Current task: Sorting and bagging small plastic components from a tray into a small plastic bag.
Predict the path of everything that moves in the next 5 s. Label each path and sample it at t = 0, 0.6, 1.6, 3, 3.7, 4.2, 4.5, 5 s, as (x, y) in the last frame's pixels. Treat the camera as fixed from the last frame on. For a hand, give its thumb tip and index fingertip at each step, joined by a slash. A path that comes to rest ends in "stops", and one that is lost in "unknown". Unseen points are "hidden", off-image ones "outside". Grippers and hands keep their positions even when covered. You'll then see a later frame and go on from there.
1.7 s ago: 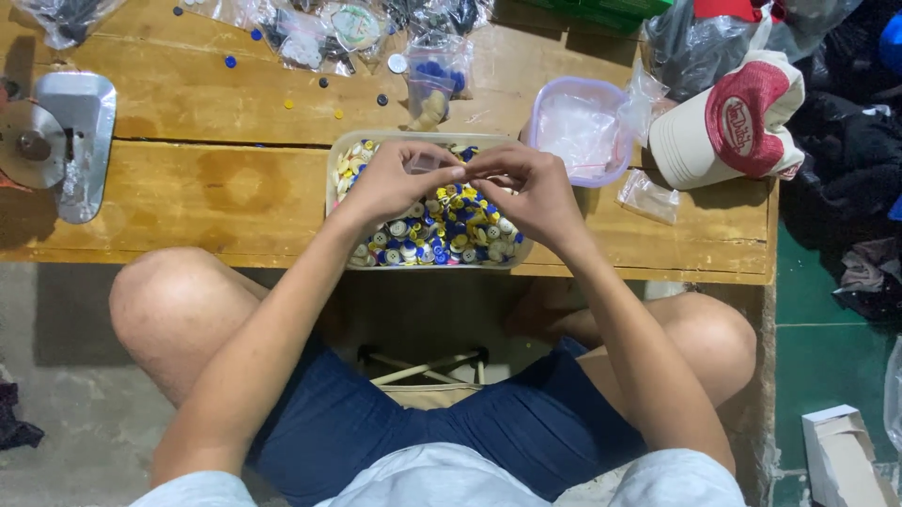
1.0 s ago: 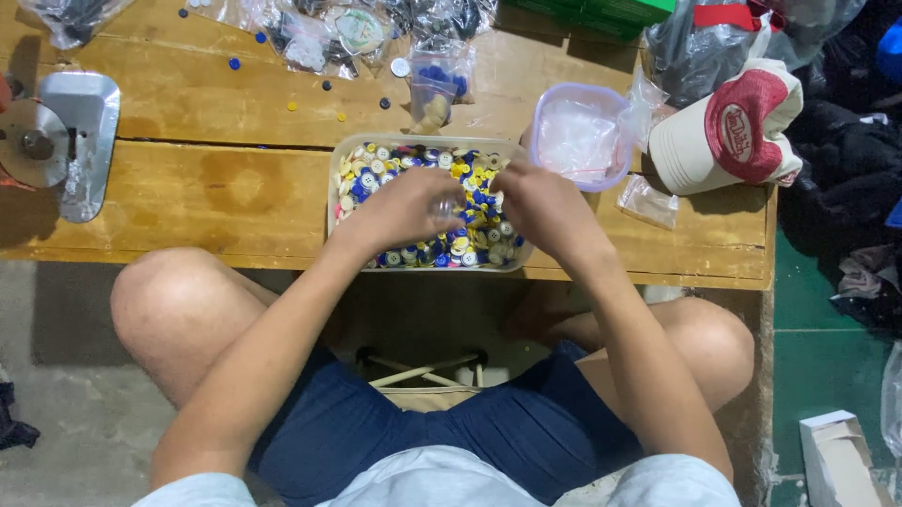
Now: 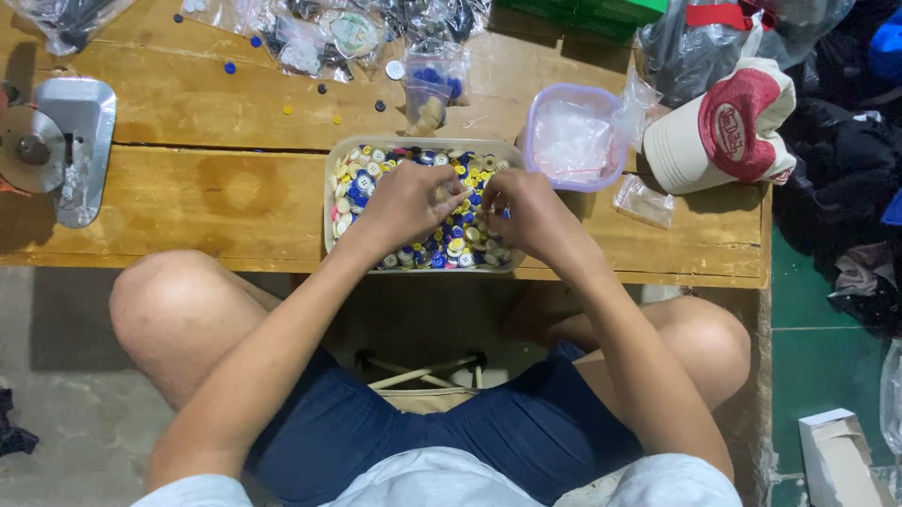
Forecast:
small clear plastic bag: (444, 196) (442, 184) (442, 180) (458, 188) (454, 178) (436, 169) (440, 192) (444, 189)
left hand: (458, 202)/(460, 195) (465, 183)/(465, 178) (458, 202)/(457, 158) (473, 207)/(486, 182) (475, 199)/(470, 160) (452, 193)/(436, 157) (441, 215)/(431, 187) (453, 210)/(446, 167)
right hand: (490, 223)/(489, 212) (473, 173)/(462, 163) (475, 162)/(472, 145) (484, 152)/(487, 170) (476, 153)/(477, 157) (480, 203)/(487, 186) (472, 206)/(479, 190) (455, 200)/(448, 182)

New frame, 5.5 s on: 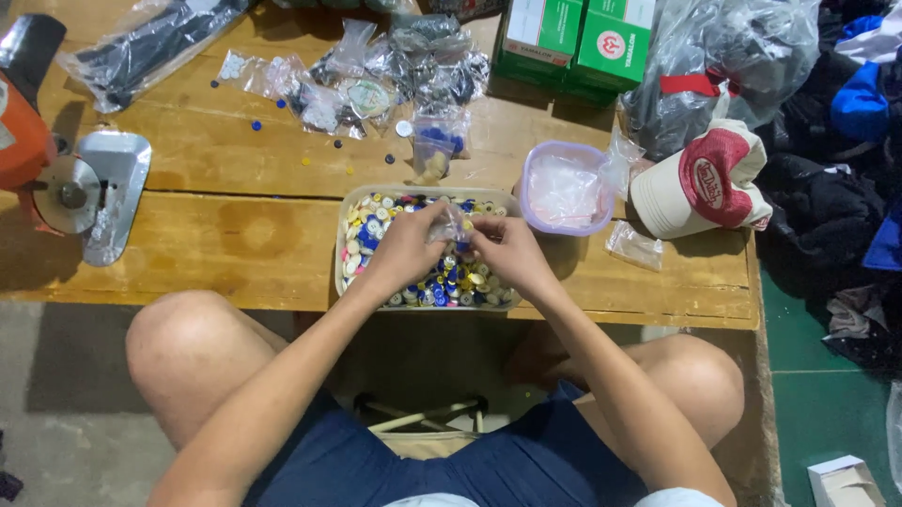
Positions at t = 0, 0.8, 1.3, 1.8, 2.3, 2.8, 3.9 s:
small clear plastic bag: (447, 225) (437, 210) (435, 220) (441, 230) (441, 212) (451, 224) (415, 189)
left hand: (450, 244)/(454, 224) (460, 223)/(461, 201) (440, 239)/(448, 215) (431, 241)/(441, 227) (467, 227)/(465, 211) (468, 244)/(465, 213) (402, 148)/(422, 151)
right hand: (466, 235)/(459, 223) (465, 218)/(461, 209) (485, 222)/(474, 205) (490, 277)/(481, 268) (474, 226)/(466, 211) (471, 214)/(469, 198) (482, 240)/(476, 217)

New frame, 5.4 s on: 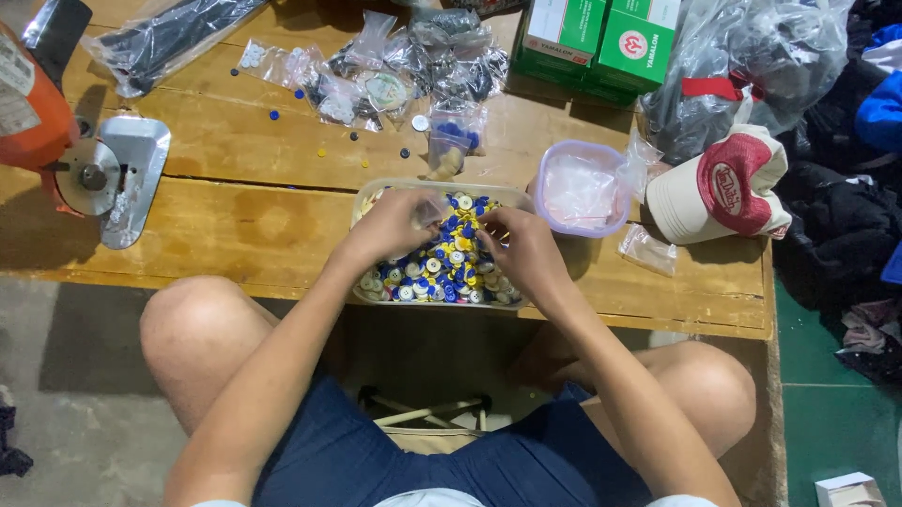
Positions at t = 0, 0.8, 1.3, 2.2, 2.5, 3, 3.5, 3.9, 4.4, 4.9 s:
small clear plastic bag: (428, 213) (420, 228) (426, 208) (443, 191) (461, 219) (457, 208) (455, 215) (456, 211) (454, 212) (461, 214)
small cream plastic button: hidden hidden hidden (494, 183) (490, 189) (483, 198) hidden hidden hidden hidden
left hand: (437, 233)/(442, 214) (405, 250)/(410, 229) (430, 234)/(432, 220) (477, 196)/(470, 180) (465, 233)/(484, 206) (473, 220)/(478, 214) (479, 224)/(474, 227) (488, 229)/(487, 215) (489, 224)/(483, 212) (484, 219)/(496, 209)
right hand: (481, 235)/(476, 222) (436, 251)/(433, 243) (444, 217)/(447, 217) (496, 186)/(496, 174) (472, 213)/(467, 201) (487, 200)/(483, 193) (473, 210)/(471, 202) (471, 217)/(465, 183) (474, 217)/(465, 189) (487, 201)/(491, 199)

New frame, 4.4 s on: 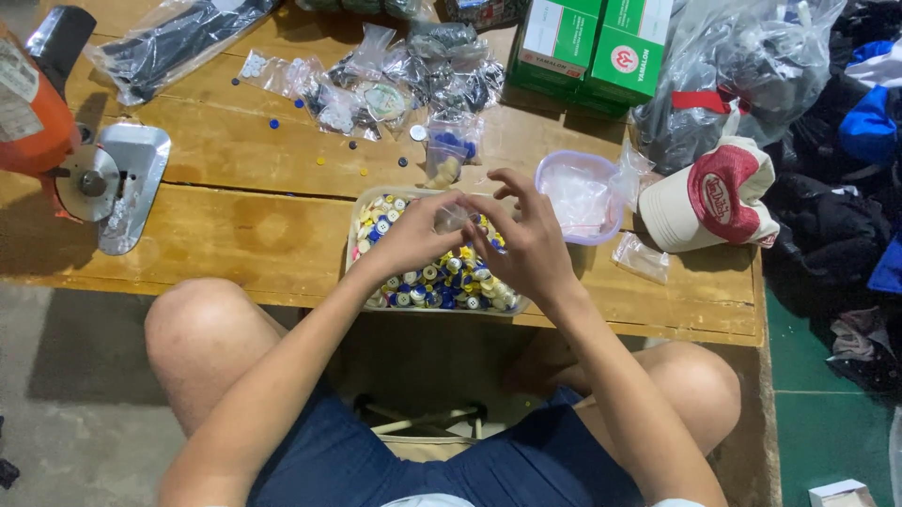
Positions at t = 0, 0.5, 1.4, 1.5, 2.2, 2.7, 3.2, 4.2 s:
small cream plastic button: hidden hidden hidden hidden (472, 231) (476, 223) (476, 218) (477, 196)
left hand: (485, 231)/(479, 219) (481, 226)/(493, 216) (458, 249)/(446, 232) (459, 244)/(453, 227) (466, 240)/(458, 220) (474, 231)/(471, 220) (470, 225)/(470, 213) (470, 240)/(467, 231)
right hand: (471, 224)/(462, 196) (484, 208)/(488, 207) (478, 257)/(477, 253) (476, 250)/(463, 244) (467, 246)/(462, 223) (471, 233)/(467, 212) (474, 229)/(470, 211) (485, 201)/(478, 188)

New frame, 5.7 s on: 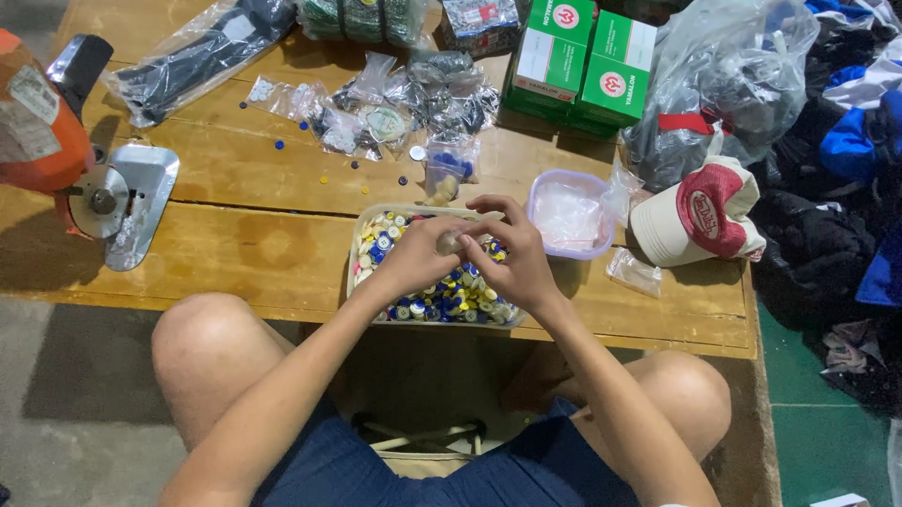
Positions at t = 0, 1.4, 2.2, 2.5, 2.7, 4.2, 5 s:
small clear plastic bag: (450, 242) (441, 238) (435, 229) (428, 224) (428, 222) (431, 222) (440, 243)
left hand: (478, 242)/(480, 231) (458, 246)/(453, 241) (458, 243)/(452, 223) (451, 236)/(451, 218) (449, 232)/(449, 214) (458, 236)/(458, 217) (449, 253)/(453, 235)
right hand: (462, 238)/(459, 234) (455, 253)/(460, 240) (466, 238)/(459, 221) (479, 236)/(464, 216) (480, 234)/(468, 214) (464, 240)/(463, 227) (476, 248)/(480, 240)

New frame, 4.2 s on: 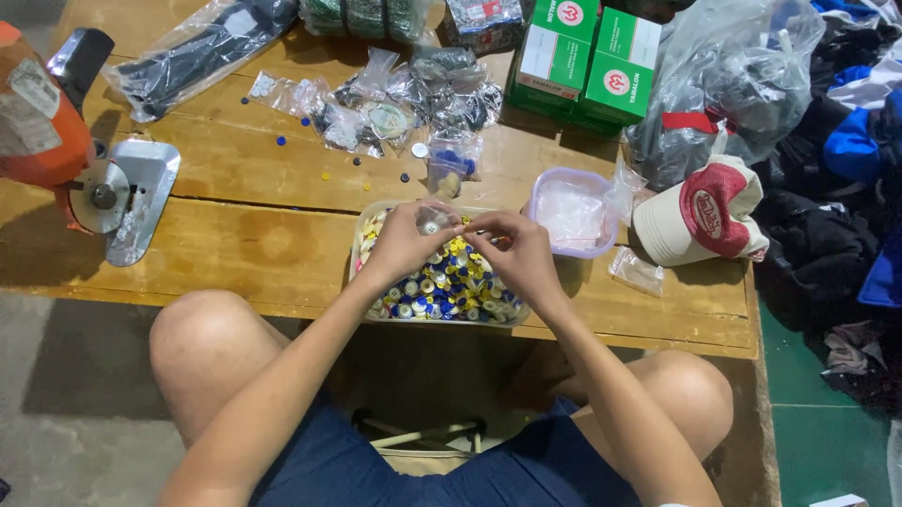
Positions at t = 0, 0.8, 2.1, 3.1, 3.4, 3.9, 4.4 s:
small clear plastic bag: (433, 220) (441, 241) (421, 230) (434, 222) (434, 218) (437, 216) (447, 230)
left hand: (460, 234)/(459, 215) (450, 251)/(454, 233) (413, 249)/(419, 229) (457, 228)/(456, 219) (462, 222)/(461, 216) (461, 224)/(460, 205) (467, 239)/(469, 229)
right hand: (466, 238)/(465, 225) (478, 246)/(481, 238) (470, 249)/(469, 238) (459, 240)/(454, 229) (463, 237)/(457, 228) (464, 233)/(469, 214) (481, 217)/(481, 204)

